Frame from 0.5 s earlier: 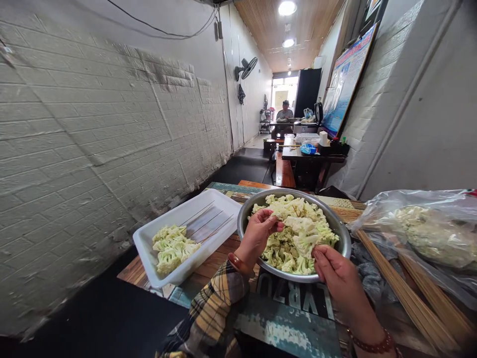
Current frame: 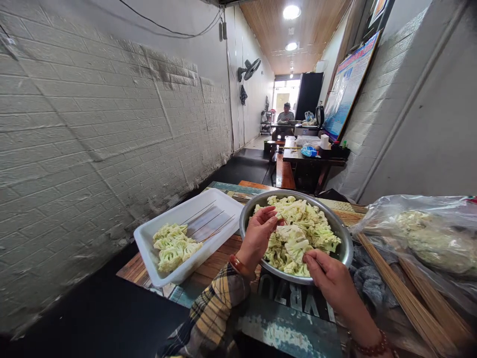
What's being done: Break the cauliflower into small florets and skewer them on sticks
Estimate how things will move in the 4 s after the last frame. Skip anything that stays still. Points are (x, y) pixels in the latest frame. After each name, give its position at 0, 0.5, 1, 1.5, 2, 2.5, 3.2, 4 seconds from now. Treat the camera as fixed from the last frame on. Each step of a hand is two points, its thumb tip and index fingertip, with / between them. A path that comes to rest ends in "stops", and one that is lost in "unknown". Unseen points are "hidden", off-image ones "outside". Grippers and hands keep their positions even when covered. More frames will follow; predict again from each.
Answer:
left hand: (279, 217)/(276, 210) (276, 219)/(273, 215) (275, 217)/(271, 214) (274, 217)/(272, 213) (274, 217)/(271, 214) (276, 218)/(273, 216) (282, 222)/(280, 221) (283, 225)/(283, 219)

